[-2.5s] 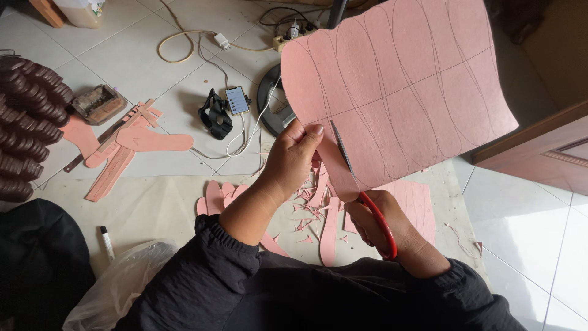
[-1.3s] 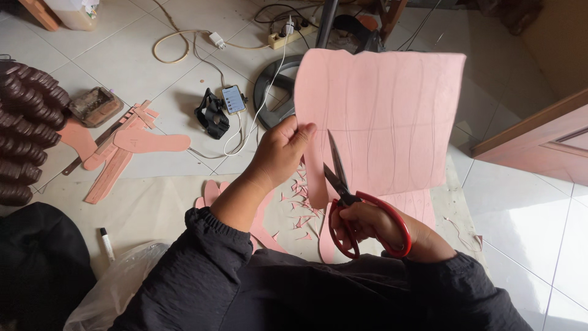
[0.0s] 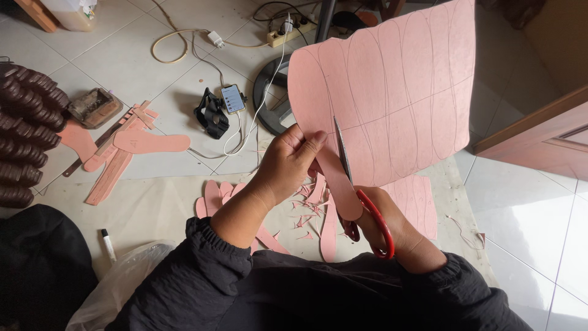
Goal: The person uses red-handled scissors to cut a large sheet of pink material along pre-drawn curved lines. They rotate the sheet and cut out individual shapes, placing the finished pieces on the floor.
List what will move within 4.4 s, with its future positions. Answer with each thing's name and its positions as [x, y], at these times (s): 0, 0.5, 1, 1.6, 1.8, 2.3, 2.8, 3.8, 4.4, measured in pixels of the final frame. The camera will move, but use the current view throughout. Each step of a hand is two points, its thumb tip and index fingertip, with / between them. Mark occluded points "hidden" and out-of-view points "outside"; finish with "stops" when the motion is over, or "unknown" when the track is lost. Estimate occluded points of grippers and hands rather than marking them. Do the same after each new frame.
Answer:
large pink sheet with drawn outlines: [390, 103] [385, 103] [380, 102] [385, 105] [387, 102] [391, 103] [390, 102] [379, 105] [390, 112]
pink insole cutout: [321, 138] [320, 137] [320, 136] [325, 148] [326, 148] [327, 149] [327, 149] [321, 155] [335, 162]
left hand: [322, 135]/[327, 139] [321, 133]/[329, 136] [321, 134]/[328, 139] [319, 133]/[322, 137] [321, 132]/[325, 135] [322, 131]/[325, 135] [321, 130]/[326, 132] [311, 129]/[314, 129] [324, 140]/[328, 140]

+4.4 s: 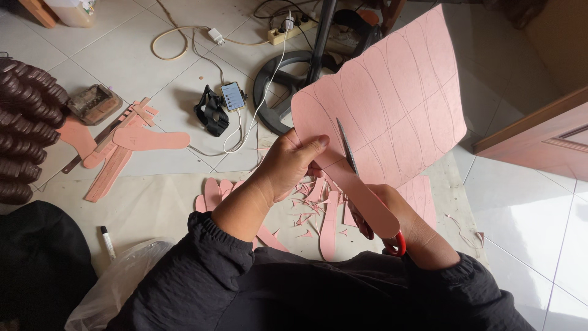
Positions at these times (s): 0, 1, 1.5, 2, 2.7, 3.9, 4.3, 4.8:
red-handled scissors: [359, 178] [355, 176] [357, 164] [357, 163] [353, 158] [353, 187] [354, 182] [353, 181]
large pink sheet with drawn outlines: [390, 110] [392, 109] [408, 103] [410, 99] [409, 101] [396, 134] [396, 121] [394, 117]
pink insole cutout: [335, 161] [332, 160] [343, 165] [344, 165] [341, 163] [331, 180] [335, 177] [335, 175]
right hand: [350, 200]/[356, 215] [351, 200]/[357, 216] [347, 195]/[354, 211] [350, 189]/[363, 210] [353, 191]/[361, 208] [354, 198]/[343, 202] [337, 199]/[342, 206] [336, 195]/[343, 206]

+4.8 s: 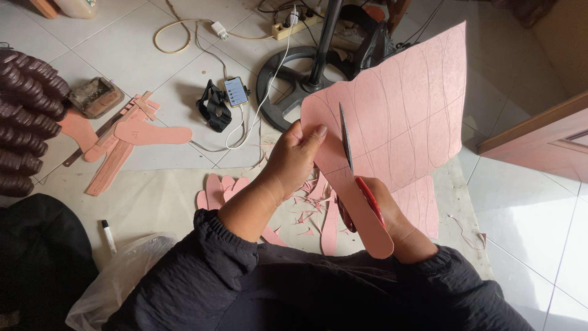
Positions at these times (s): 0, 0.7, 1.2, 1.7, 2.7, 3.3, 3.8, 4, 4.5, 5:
red-handled scissors: [356, 179] [359, 179] [362, 180] [364, 177] [365, 176] [366, 175] [367, 172] [361, 173] [360, 180] [360, 180]
large pink sheet with drawn outlines: [400, 116] [405, 113] [411, 123] [428, 122] [435, 142] [448, 139] [447, 136] [425, 134] [426, 155] [424, 147]
pink insole cutout: [338, 173] [339, 172] [348, 182] [349, 186] [348, 196] [347, 196] [349, 195] [343, 196] [333, 208] [337, 209]
left hand: [323, 129]/[325, 136] [323, 128]/[324, 131] [333, 138]/[331, 137] [337, 140]/[335, 140] [343, 150]/[342, 152] [343, 150]/[349, 152] [343, 147]/[347, 150] [334, 124]/[340, 133] [341, 133]/[334, 149] [340, 135]/[339, 148]
right hand: [339, 194]/[346, 204] [343, 197]/[349, 203] [346, 196]/[350, 204] [352, 185]/[358, 200] [359, 187]/[356, 194] [360, 186]/[359, 197] [360, 186]/[363, 198] [356, 186]/[355, 198] [355, 196]/[348, 201] [355, 195]/[349, 199]

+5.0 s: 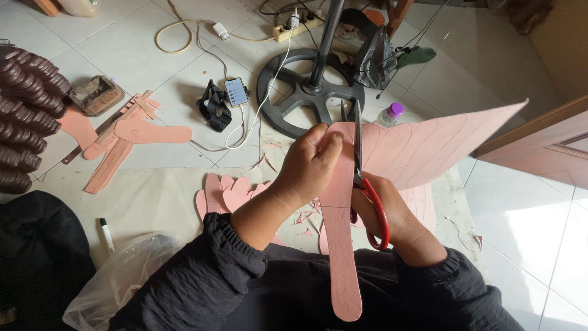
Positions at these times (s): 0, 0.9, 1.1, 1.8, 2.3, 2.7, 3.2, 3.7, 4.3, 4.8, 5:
red-handled scissors: [359, 181] [361, 179] [363, 180] [369, 181] [368, 180] [370, 179] [372, 184] [369, 184] [368, 182] [370, 186] [376, 178]
large pink sheet with drawn outlines: [423, 149] [431, 145] [431, 146] [412, 157] [416, 155] [380, 149] [342, 217] [338, 216] [337, 214] [339, 214] [345, 210]
pink insole cutout: [336, 210] [336, 211] [336, 211] [334, 224] [333, 224] [325, 224] [310, 230] [306, 226] [303, 224] [293, 220] [296, 209]
left hand: [340, 137]/[339, 149] [338, 136]/[342, 146] [339, 135]/[346, 142] [353, 152]/[358, 150] [350, 151]/[356, 147] [348, 154]/[344, 161] [351, 166]/[363, 166] [347, 165]/[361, 165] [344, 164]/[356, 164] [343, 170]/[353, 170] [339, 165]/[354, 159]
right hand: [354, 195]/[348, 199] [353, 193]/[352, 204] [355, 193]/[354, 203] [363, 198]/[359, 206] [362, 195]/[361, 205] [362, 195]/[363, 202] [368, 204]/[367, 209] [367, 210]/[368, 210] [364, 202]/[368, 207] [368, 206]/[373, 208] [372, 199]/[376, 200]

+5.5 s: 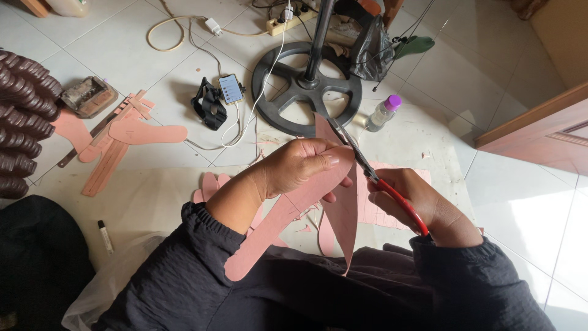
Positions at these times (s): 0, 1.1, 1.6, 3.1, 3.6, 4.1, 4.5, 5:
red-handled scissors: [374, 177] [375, 186] [386, 175] [383, 182] [375, 182] [368, 183] [365, 160] [423, 127]
large pink sheet with drawn outlines: [342, 207] [340, 214] [325, 203] [327, 173] [327, 173] [326, 172] [335, 161] [353, 105]
pink insole cutout: [288, 208] [283, 213] [278, 207] [236, 222] [236, 222] [236, 222] hidden hidden
left hand: [336, 156]/[353, 156] [338, 170]/[351, 170] [328, 159]/[337, 164] [308, 210]/[282, 208] [315, 223]/[287, 221] [309, 222]/[292, 214] [304, 181]/[306, 176] [272, 96]/[292, 96]
right hand: [370, 198]/[375, 200] [378, 208]/[389, 209] [384, 194]/[389, 199] [372, 197]/[386, 206] [366, 198]/[381, 203] [364, 201]/[377, 203] [359, 174]/[373, 185] [405, 120]/[397, 128]

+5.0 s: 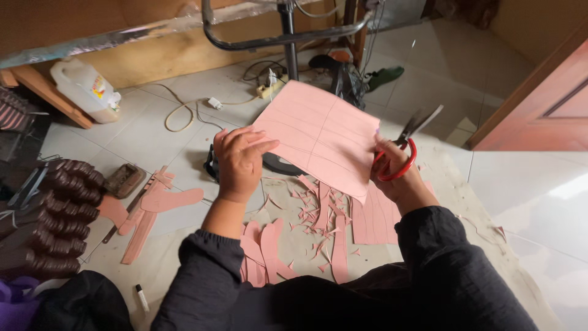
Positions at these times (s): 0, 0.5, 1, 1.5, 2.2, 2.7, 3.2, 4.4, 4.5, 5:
red-handled scissors: [402, 143] [400, 147] [396, 137] [370, 149] [339, 172] [345, 168] [347, 170] [350, 173] stops
large pink sheet with drawn outlines: [317, 138] [319, 103] [298, 93] [296, 81] [278, 86] [268, 86] [266, 90] [266, 90] [268, 89] [275, 90]
left hand: [259, 146]/[275, 142] [308, 160]/[314, 151] [308, 164]/[317, 168] [304, 155]/[304, 138] [299, 147]/[297, 137] [309, 148]/[306, 138] [311, 151]/[305, 142] [308, 152]/[306, 144] stops
right hand: [384, 140]/[380, 148] [365, 147]/[382, 146] [363, 148]/[371, 151] [345, 162]/[349, 167] [331, 192]/[333, 195] [338, 190]/[336, 190] [342, 189]/[341, 193] [350, 192]/[353, 198] stops

